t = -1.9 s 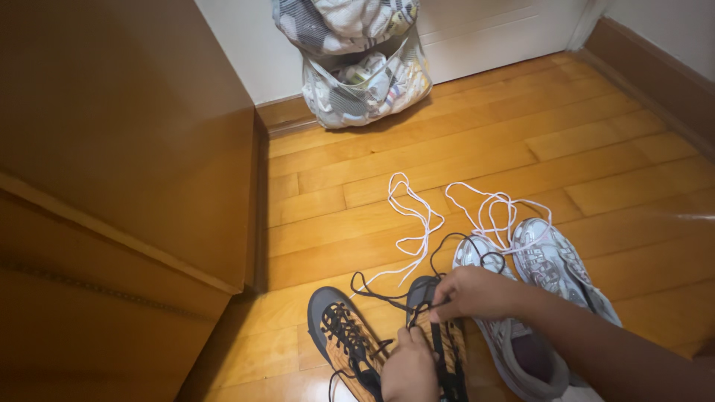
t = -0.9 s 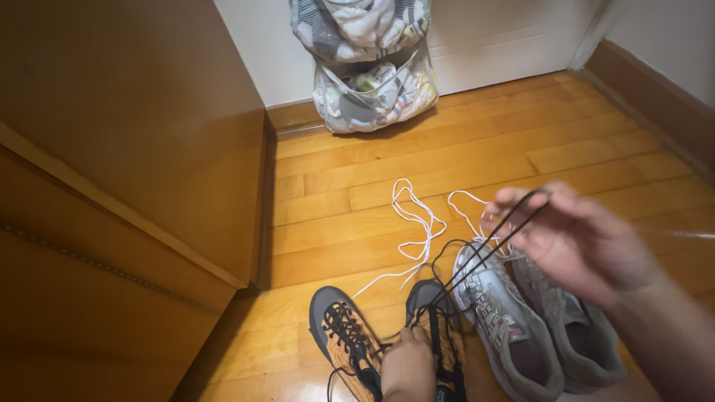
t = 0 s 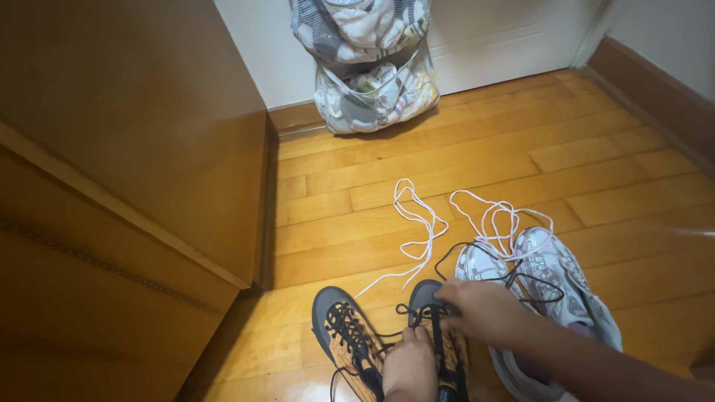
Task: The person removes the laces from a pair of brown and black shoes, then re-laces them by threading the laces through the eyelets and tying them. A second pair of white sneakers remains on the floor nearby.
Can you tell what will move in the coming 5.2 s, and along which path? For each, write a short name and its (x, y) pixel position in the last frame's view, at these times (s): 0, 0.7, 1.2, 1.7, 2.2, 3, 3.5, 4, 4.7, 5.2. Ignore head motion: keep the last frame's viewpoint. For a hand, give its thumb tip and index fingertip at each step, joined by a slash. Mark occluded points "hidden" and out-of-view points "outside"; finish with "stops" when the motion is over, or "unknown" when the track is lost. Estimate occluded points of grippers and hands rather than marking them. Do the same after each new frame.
black shoelace: (469, 290) (464, 286) (458, 284) (462, 303) (461, 298) (467, 267) (460, 266) (430, 305) (437, 287) (428, 283)
left hand: (437, 359)/(418, 339) (436, 358)/(416, 338) (439, 359)/(418, 337) (398, 318)/(399, 316) (392, 293)/(387, 298) (435, 368)/(439, 347) (411, 347)/(419, 333) (424, 323)/(415, 313) (451, 370)/(447, 351) (452, 360)/(437, 332)
right hand: (446, 327)/(436, 301) (440, 311)/(454, 314) (463, 298)/(470, 295) (461, 322)/(471, 316) (464, 309)/(473, 307) (504, 232)/(498, 242) (462, 283)/(471, 258) (437, 324)/(436, 318) (439, 291)/(446, 285) (429, 299)/(432, 293)

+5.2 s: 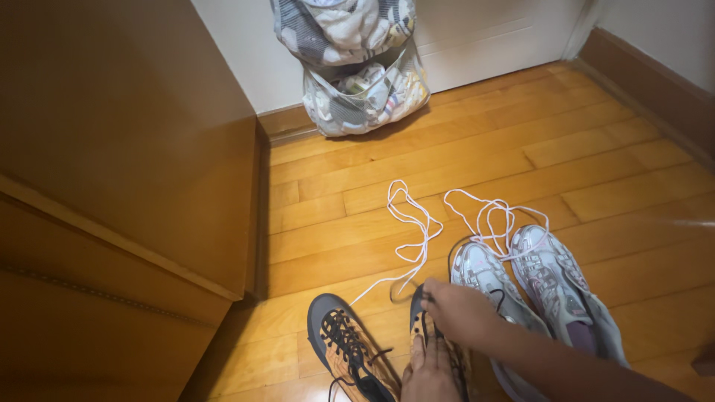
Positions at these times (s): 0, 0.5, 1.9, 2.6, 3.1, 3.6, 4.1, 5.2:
brown and black shoe: (347, 347) (347, 347) (347, 347) (342, 348) (353, 355) (359, 355) (359, 359) (347, 366)
black shoelace: (425, 290) (510, 169) (419, 277) (413, 277) (390, 248) (382, 276) (390, 278) (390, 278)
black shoelace: (345, 339) (345, 339) (345, 339) (345, 339) (345, 339) (345, 339) (345, 339) (343, 373)
left hand: (453, 366)/(437, 337) (458, 373)/(439, 341) (376, 339)/(377, 312) (384, 377)/(350, 346) (383, 377)/(359, 349) (388, 379)/(367, 355) (387, 379)/(369, 360) (374, 381)/(360, 372)
right hand: (426, 307)/(429, 300) (493, 155)/(490, 164) (427, 285)/(427, 275) (419, 288)/(409, 288) (407, 228)/(397, 219) (399, 289)/(389, 281) (397, 338)/(390, 329) (385, 401)/(389, 389)

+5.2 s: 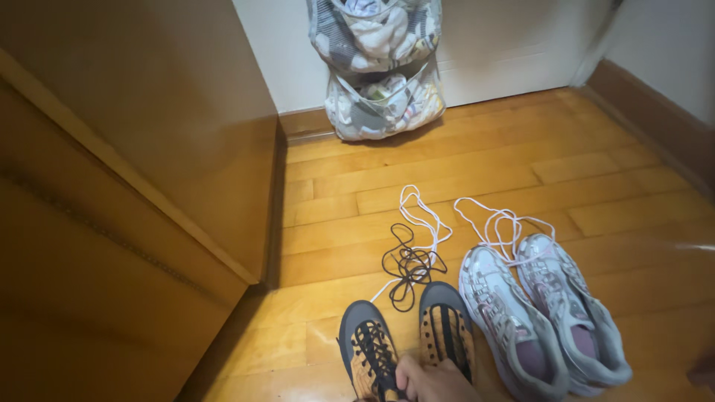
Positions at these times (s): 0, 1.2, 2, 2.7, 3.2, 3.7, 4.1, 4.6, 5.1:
brown and black shoe: (448, 337) (448, 337) (448, 337) (453, 359) outside stops
brown and black shoe: (371, 355) (391, 360) (393, 363) (394, 366) (393, 361) (401, 370) (401, 366) stops
black shoelace: (375, 353) (392, 354) (392, 358) (394, 357) (395, 349) (399, 347) (398, 342) stops
left hand: (386, 381)/(372, 372) (378, 389)/(370, 393) (376, 400)/outside (375, 401)/outside (376, 396)/outside (391, 392)/(393, 394) (397, 392)/(403, 360) (411, 381)/(413, 367) (413, 361)/(412, 360)
right hand: (405, 393)/(409, 381) outside/(383, 385) outside (420, 374)/(445, 312) outside/(400, 377) (428, 385)/(422, 365) (425, 379)/(419, 359) (424, 380)/(429, 364) (429, 375)/(432, 353)

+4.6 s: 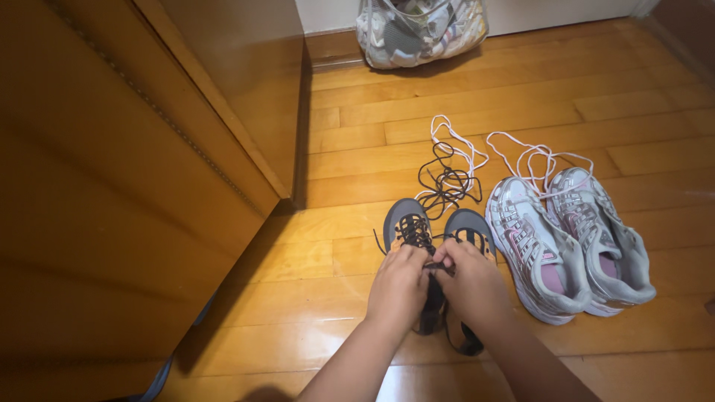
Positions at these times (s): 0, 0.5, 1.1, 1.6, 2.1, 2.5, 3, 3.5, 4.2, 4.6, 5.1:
black shoelace: (416, 239) (415, 235) (415, 235) (411, 228) (414, 225) (416, 224) (416, 218) (409, 213) (420, 229) (415, 232) (421, 235)
left hand: (425, 272)/(429, 260) (429, 255)/(427, 254) (397, 172)/(400, 187) (434, 259)/(439, 249) (437, 255)/(436, 249) (444, 255)/(437, 255) (447, 241)/(446, 246) (454, 217)/(459, 215) (421, 263)/(409, 240) (418, 271)/(398, 268) (405, 275)/(396, 274)
right hand: (437, 273)/(443, 260) (442, 270)/(446, 252) (440, 268)/(445, 254) (444, 261)/(443, 249) (452, 256)/(453, 243) (448, 253)/(455, 240) (448, 251)/(451, 243) (441, 253)/(447, 240) (469, 207)/(458, 208) (451, 249)/(448, 250) (490, 210)/(484, 224)

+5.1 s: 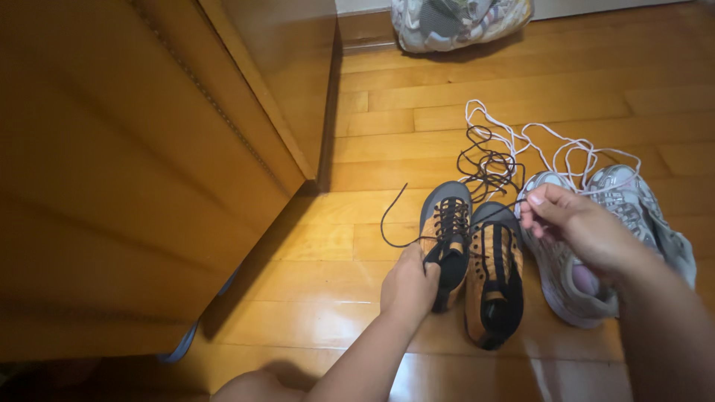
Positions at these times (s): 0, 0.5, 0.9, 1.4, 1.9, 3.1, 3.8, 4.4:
black shoelace: (452, 223) (445, 226) (438, 226) (440, 222) (437, 222) (450, 217) (444, 217) (445, 224)
left hand: (432, 263)/(421, 261) (436, 252)/(428, 247) (419, 251)/(415, 243) (432, 254)/(421, 252) (431, 251)/(421, 247) (468, 255)/(459, 247) (430, 206)/(433, 207) (447, 253)/(434, 253)
right hand: (530, 202)/(522, 216) (462, 226)/(458, 216) (450, 258)/(452, 239) (440, 248)/(447, 244) (439, 235)/(448, 232) (485, 202)/(475, 191) (472, 259)/(481, 247) (463, 246)/(464, 237)

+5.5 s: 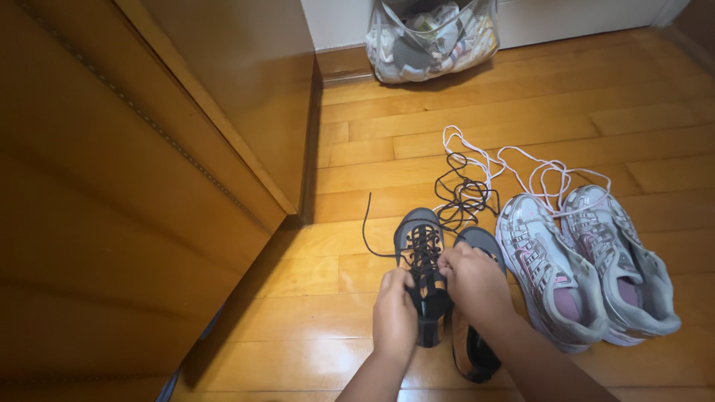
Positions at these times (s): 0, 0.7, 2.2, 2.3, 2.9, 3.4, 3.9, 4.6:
brown and black shoe: (425, 275) (422, 273) (427, 267) (425, 267) (430, 259) (432, 259) (428, 261) (419, 267)
black shoelace: (423, 251) (424, 251) (425, 237) (425, 238) (429, 234) (433, 235) (432, 233) (422, 232)
left hand: (400, 290)/(407, 283) (420, 285)/(411, 281) (415, 269)/(421, 254) (416, 268)/(421, 251) (412, 248)/(412, 249) (421, 263)/(410, 259) (439, 250)/(439, 260) (439, 236)/(436, 246)
right hand: (443, 269)/(443, 267) (463, 245)/(467, 248) (438, 289)/(434, 263) (449, 296)/(434, 274) (436, 287)/(434, 267) (450, 273)/(451, 258) (447, 275)/(452, 260) (440, 275)/(437, 259)

